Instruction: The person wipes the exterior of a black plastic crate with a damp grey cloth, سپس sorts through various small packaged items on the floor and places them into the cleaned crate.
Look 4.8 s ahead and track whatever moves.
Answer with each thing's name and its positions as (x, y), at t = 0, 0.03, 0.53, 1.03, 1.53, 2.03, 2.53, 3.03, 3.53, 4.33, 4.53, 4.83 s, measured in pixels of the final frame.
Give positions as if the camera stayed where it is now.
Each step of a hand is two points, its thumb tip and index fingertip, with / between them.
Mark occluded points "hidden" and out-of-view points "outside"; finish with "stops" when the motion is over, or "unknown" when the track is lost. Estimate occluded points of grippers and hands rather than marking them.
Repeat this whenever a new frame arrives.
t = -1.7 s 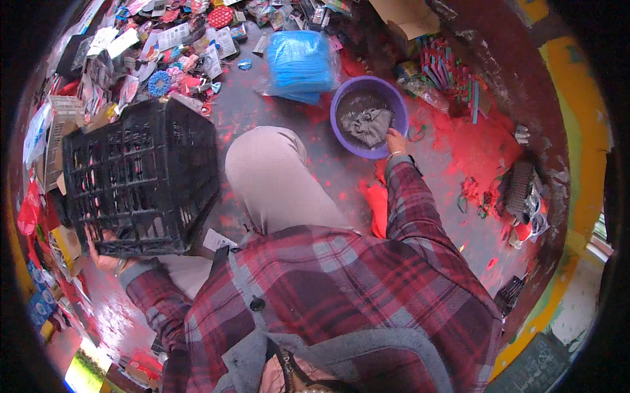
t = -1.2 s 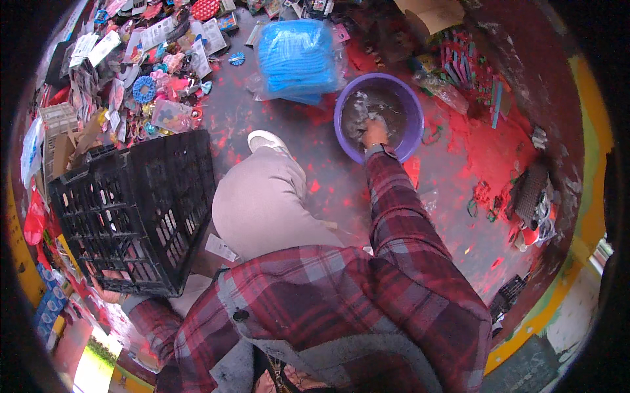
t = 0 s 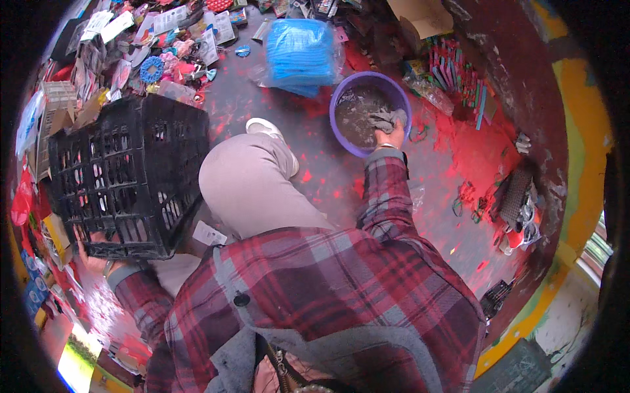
black plastic lattice crate: (128, 177) (128, 176) (129, 176) (130, 175) (129, 177) (128, 197) (131, 185) (129, 169) (125, 169) (124, 164) (122, 170) (123, 171)
grey cloth: (388, 120) (389, 120) (398, 115) (399, 117) (380, 114) (366, 115) (380, 123) (400, 128) (408, 123) (422, 115) (417, 116) (423, 116)
left hand: (79, 242)/(78, 223) (78, 241)/(78, 222) (85, 238)/(78, 223) (82, 240)/(79, 221) (79, 238)/(78, 219) (83, 260)/(76, 245) (79, 245)/(77, 229) (81, 235)/(77, 218) stops
right hand: (394, 118)/(391, 111) (396, 117)/(393, 110) (411, 107)/(408, 105) (414, 101)/(409, 103) (405, 109)/(396, 110) (360, 122)/(379, 116) (400, 126)/(393, 116) (415, 124)/(410, 121) (422, 120)/(417, 115) (430, 108)/(425, 101) (432, 102)/(423, 98) (446, 98)/(433, 102)

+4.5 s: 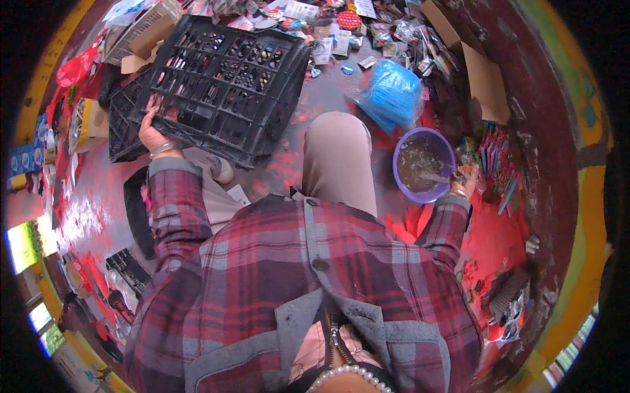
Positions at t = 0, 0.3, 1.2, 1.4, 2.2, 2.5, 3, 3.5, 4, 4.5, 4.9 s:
black plastic lattice crate: (224, 88) (225, 90) (223, 92) (227, 90) (214, 90) (201, 90) (215, 91) (229, 82) (213, 84) (209, 85) (205, 91)
grey cloth: (461, 176) (465, 178) (451, 178) (472, 174) (311, 56) (240, 123) (358, 63) (311, 59) (258, 95) (242, 129) (268, 104)
left hand: (153, 109)/(154, 93) (154, 108)/(157, 92) (147, 109)/(153, 94) (158, 108)/(167, 92) (193, 118)/(222, 102) (194, 123)/(232, 103) (168, 107)/(210, 89) (154, 110)/(190, 85) stops
right hand: (476, 168)/(470, 164) (486, 169)/(476, 169) (467, 173)/(462, 171) (477, 181)/(475, 175) (318, 54)/(323, 40) (243, 130)/(244, 117) (358, 62)/(363, 58) (319, 59)/(327, 51) (262, 102)/(260, 91) (253, 146)/(243, 135) (276, 110)/(272, 97)

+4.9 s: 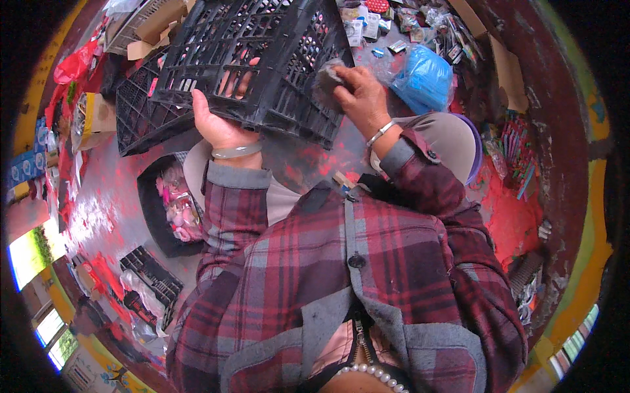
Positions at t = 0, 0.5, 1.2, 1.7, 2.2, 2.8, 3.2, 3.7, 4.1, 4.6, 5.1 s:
black plastic lattice crate: (258, 64) (262, 61) (259, 60) (259, 62) (261, 59) (263, 58) (262, 60) (262, 56) (257, 53) stops
grey cloth: (328, 84) (322, 133) (341, 67) (329, 76) (320, 106) (315, 121) (326, 72) (297, 108) (322, 6) (291, 106) (332, 15)
left hand: (193, 89)/(234, 59) (187, 90)/(222, 60) (195, 86)/(230, 56) (189, 87)/(222, 61) (188, 86)/(222, 57) (178, 88)/(210, 58) stops
right hand: (337, 91)/(332, 76) (329, 123)/(325, 113) (344, 73)/(344, 64) (335, 81)/(331, 73) (325, 113)/(324, 105) (324, 128)/(322, 118) (330, 83)/(328, 73) (312, 113)/(307, 106) (337, 24)/(334, 15) (312, 119)/(305, 114) (346, 31)/(343, 16)

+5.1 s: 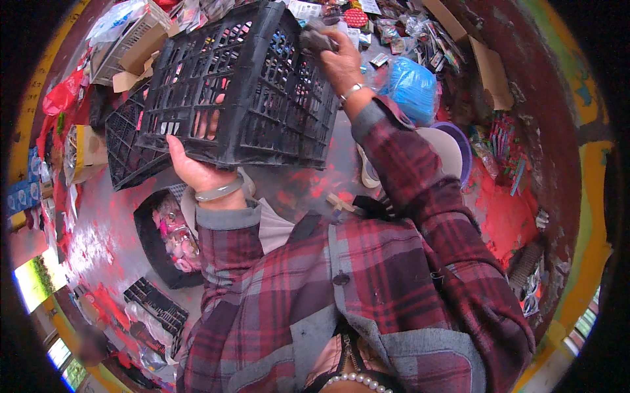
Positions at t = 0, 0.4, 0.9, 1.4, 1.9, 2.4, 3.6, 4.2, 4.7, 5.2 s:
black plastic lattice crate: (241, 90) (245, 87) (249, 92) (241, 95) (238, 100) (244, 102) (232, 100) (228, 102) stops
grey cloth: (316, 39) (280, 148) (345, 78) (308, 154) (342, 102) (337, 116) (280, 156) (287, 150) (243, 151) (282, 150)
right hand: (331, 55)/(327, 40) (301, 157)/(293, 147) (347, 86)/(349, 77) (309, 168)/(309, 158) (344, 98)/(342, 94) (334, 124)/(333, 119) (283, 157)/(279, 147) (304, 166)/(293, 158) (254, 171)/(241, 159) (291, 168)/(279, 157)

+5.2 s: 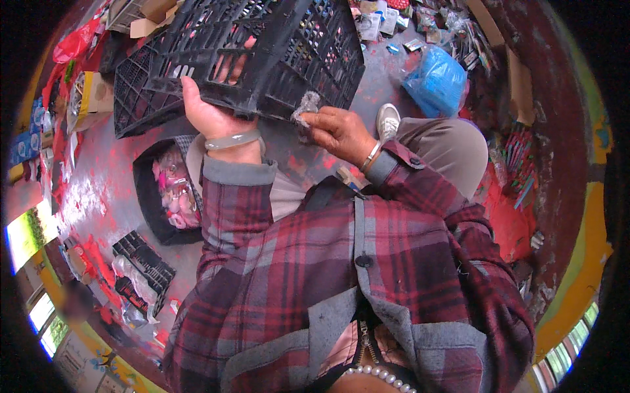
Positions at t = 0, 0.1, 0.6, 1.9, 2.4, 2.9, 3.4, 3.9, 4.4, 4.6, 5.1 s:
black plastic lattice crate: (258, 55) (260, 55) (264, 56) (256, 55) (263, 53) (262, 53) (258, 49) (257, 52) (257, 51) (255, 48) (252, 42)
grey cloth: (306, 110) (307, 111) (306, 108) (337, 107) (322, 121) (325, 120) (341, 111) (340, 134) (314, 102) (295, 95) (346, 63)
left hand: (183, 78)/(218, 45) (182, 77)/(214, 43) (179, 78)/(220, 41) (172, 78)/(203, 42) (174, 76)/(208, 43) (170, 76)/(208, 41) (153, 76)/(178, 51) (149, 80)/(171, 57) (153, 82)/(170, 59) (150, 85)/(171, 59) (145, 94)/(163, 68)
right hand: (313, 131)/(302, 117) (314, 134)/(303, 120) (309, 128)/(301, 116) (347, 111)/(345, 112) (327, 124)/(325, 121) (328, 128)/(324, 124) (345, 109)/(344, 106) (343, 130)/(344, 129) (314, 111)/(310, 110) (303, 112)/(298, 106) (350, 66)/(349, 58)

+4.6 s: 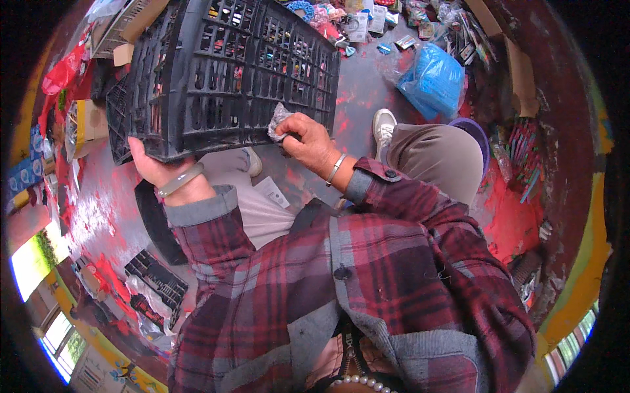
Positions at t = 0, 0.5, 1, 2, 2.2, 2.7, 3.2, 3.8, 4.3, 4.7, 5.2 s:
black plastic lattice crate: (229, 79) (225, 73) (220, 69) (243, 96) (249, 114) (262, 127) (267, 125) (255, 127) (270, 98) (284, 38) (100, 75)
grey cloth: (280, 122) (336, 71) (281, 17) (310, 141) hidden hidden hidden hidden (356, 118) outside hidden
black fabric bin of pink items: (157, 222) (157, 222) (157, 222) (157, 222) (157, 222) (157, 222) (179, 214) (212, 221) (224, 232) (207, 249) (207, 249)
left hand: (129, 137)/(146, 105) (126, 148)/(139, 117) (131, 143)/(144, 113) (272, 131)/(301, 111) (296, 146)/(309, 123) (222, 217)/(227, 201) (219, 233)/(218, 232) (261, 250)/(262, 249) (263, 257)/(260, 254) (179, 235)/(177, 230) (155, 217)/(165, 193)
right hand: (289, 139)/(283, 133) (340, 74)/(338, 65) (286, 35)/(280, 22) (279, 122)/(300, 98) (257, 162)/(260, 146) (261, 129)/(269, 109) (271, 125)/(280, 105) (265, 133)/(274, 111) (291, 72)/(297, 54) unknown

